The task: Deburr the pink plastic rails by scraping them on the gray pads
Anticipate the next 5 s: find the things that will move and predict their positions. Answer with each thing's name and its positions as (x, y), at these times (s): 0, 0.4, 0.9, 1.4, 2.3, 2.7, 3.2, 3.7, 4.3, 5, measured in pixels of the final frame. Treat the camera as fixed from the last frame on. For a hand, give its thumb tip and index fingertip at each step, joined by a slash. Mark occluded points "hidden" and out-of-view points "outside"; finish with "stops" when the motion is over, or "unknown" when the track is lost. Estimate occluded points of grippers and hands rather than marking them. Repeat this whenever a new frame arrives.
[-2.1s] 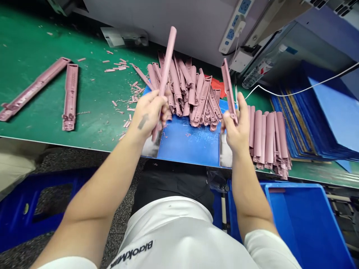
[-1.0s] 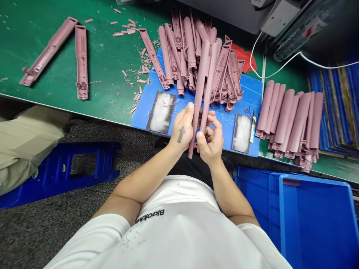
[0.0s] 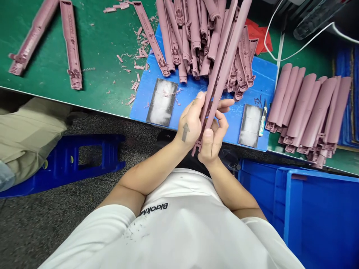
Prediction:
pink plastic rail: (213, 78) (217, 81) (217, 86) (216, 86) (181, 84) (182, 88) (180, 90) (181, 92) (183, 93) (185, 97)
pink plastic rail: (225, 71) (226, 75) (225, 80) (224, 81) (185, 82) (186, 85) (186, 86) (187, 88) (189, 89) (191, 94)
left hand: (203, 82)/(224, 100) (215, 113)/(213, 106) (218, 126)/(208, 108) (218, 129)/(207, 110) (199, 107)/(199, 103) (200, 108)/(199, 105) (195, 110)/(201, 101) (205, 120)/(201, 102) (210, 126)/(201, 101) (211, 126)/(200, 104)
right hand: (206, 134)/(212, 112) (214, 130)/(221, 111) (217, 134)/(219, 113) (216, 136)/(218, 115) (206, 134)/(203, 132) (207, 131)/(204, 134) (203, 136)/(203, 131) stops

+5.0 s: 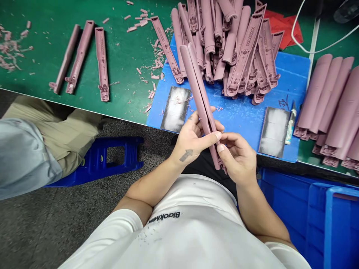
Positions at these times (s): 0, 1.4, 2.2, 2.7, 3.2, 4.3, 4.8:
pink plastic rail: (197, 105) (202, 107) outside hidden hidden hidden hidden
pink plastic rail: (204, 101) (206, 102) outside hidden hidden hidden hidden
pink plastic rail: (167, 49) (167, 49) (167, 49) (164, 43) (189, 49) (202, 76) (347, 78)
pink plastic rail: hidden hidden hidden hidden (282, 49) (219, 62) outside
left hand: (226, 135)/(213, 111) (223, 114)/(209, 101) unknown
right hand: (218, 145)/(216, 139) (208, 156)/(215, 141) outside outside/(343, 108) (263, 66)/(280, 70) (209, 119)/(204, 118) (313, 117)/(309, 110)

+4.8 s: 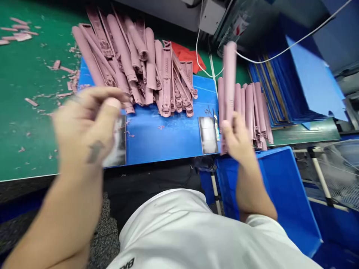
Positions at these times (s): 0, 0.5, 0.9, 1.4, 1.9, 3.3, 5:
pink plastic rail: (89, 58) (97, 64) (48, 36) (123, 102) (136, 101) hidden hidden
pink plastic rail: hidden hidden (199, 79) (143, 85) (152, 89) hidden hidden
pink plastic rail: hidden hidden hidden hidden hidden (39, 66) (246, 112)
pink plastic rail: hidden hidden hidden hidden hidden (205, 58) (249, 109)
left hand: (124, 96)/(123, 92) (105, 68)/(103, 77) (58, 44)/(70, 60) (115, 102)/(142, 117) (133, 117)/(158, 117) (50, 89)/(62, 97) (110, 74)/(100, 79)

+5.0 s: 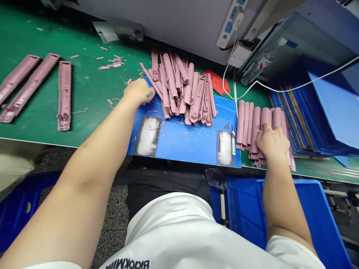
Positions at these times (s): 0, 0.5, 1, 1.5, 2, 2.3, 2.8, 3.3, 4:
pink plastic rail: (152, 82) (150, 69) (146, 41) (158, 110) (187, 117) (218, 112) (222, 131) stops
pink plastic rail: hidden (213, 94) (223, 91) (189, 106) (195, 118) (224, 110) (233, 114) (225, 115) (227, 126)
pink plastic rail: hidden hidden hidden (145, 86) (145, 86) (151, 84) (97, 43) (182, 111) (214, 120)
right hand: (264, 132)/(264, 128) (211, 98)/(212, 101) (214, 100)/(216, 99) (182, 133)/(176, 119) (183, 136)/(188, 134) (215, 122)/(218, 124) (220, 129)/(220, 126) (212, 133)/(212, 128) (217, 139)/(215, 137)

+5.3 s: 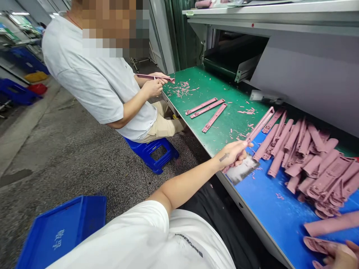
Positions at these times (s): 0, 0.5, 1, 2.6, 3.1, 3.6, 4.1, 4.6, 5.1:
pink plastic rail: (328, 248) (328, 248) (328, 248) (328, 248) (328, 248) (348, 249) (327, 218) (308, 179) hidden
pink plastic rail: hidden (318, 173) hidden (311, 192) hidden hidden hidden hidden hidden
pink plastic rail: (251, 137) (253, 147) (264, 152) (304, 188) hidden hidden hidden hidden hidden
pink plastic rail: hidden hidden hidden (295, 154) (268, 144) (264, 137) (268, 153) (285, 172) (311, 183)
left hand: (252, 143)/(252, 148) (252, 146)/(255, 161) (258, 156)/(264, 174) (279, 191)/(282, 173) (263, 143)/(259, 145) (270, 139)/(265, 139) (270, 146)/(275, 161) (287, 176)/(292, 188) (307, 205)/(301, 202)

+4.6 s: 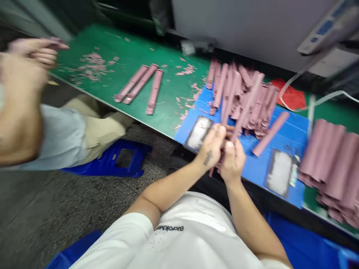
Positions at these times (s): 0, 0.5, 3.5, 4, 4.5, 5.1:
pink plastic rail: (271, 134) (271, 134) (275, 142) (311, 145) (259, 126) outside
pink plastic rail: (225, 120) (245, 120) hidden hidden hidden hidden
pink plastic rail: hidden hidden (195, 90) (222, 113) (247, 118) outside
left hand: (227, 123)/(236, 130) (245, 140)/(244, 137) (191, 94)/(200, 102) (226, 116)/(225, 128) (240, 134)/(237, 138) (215, 97)/(216, 96)

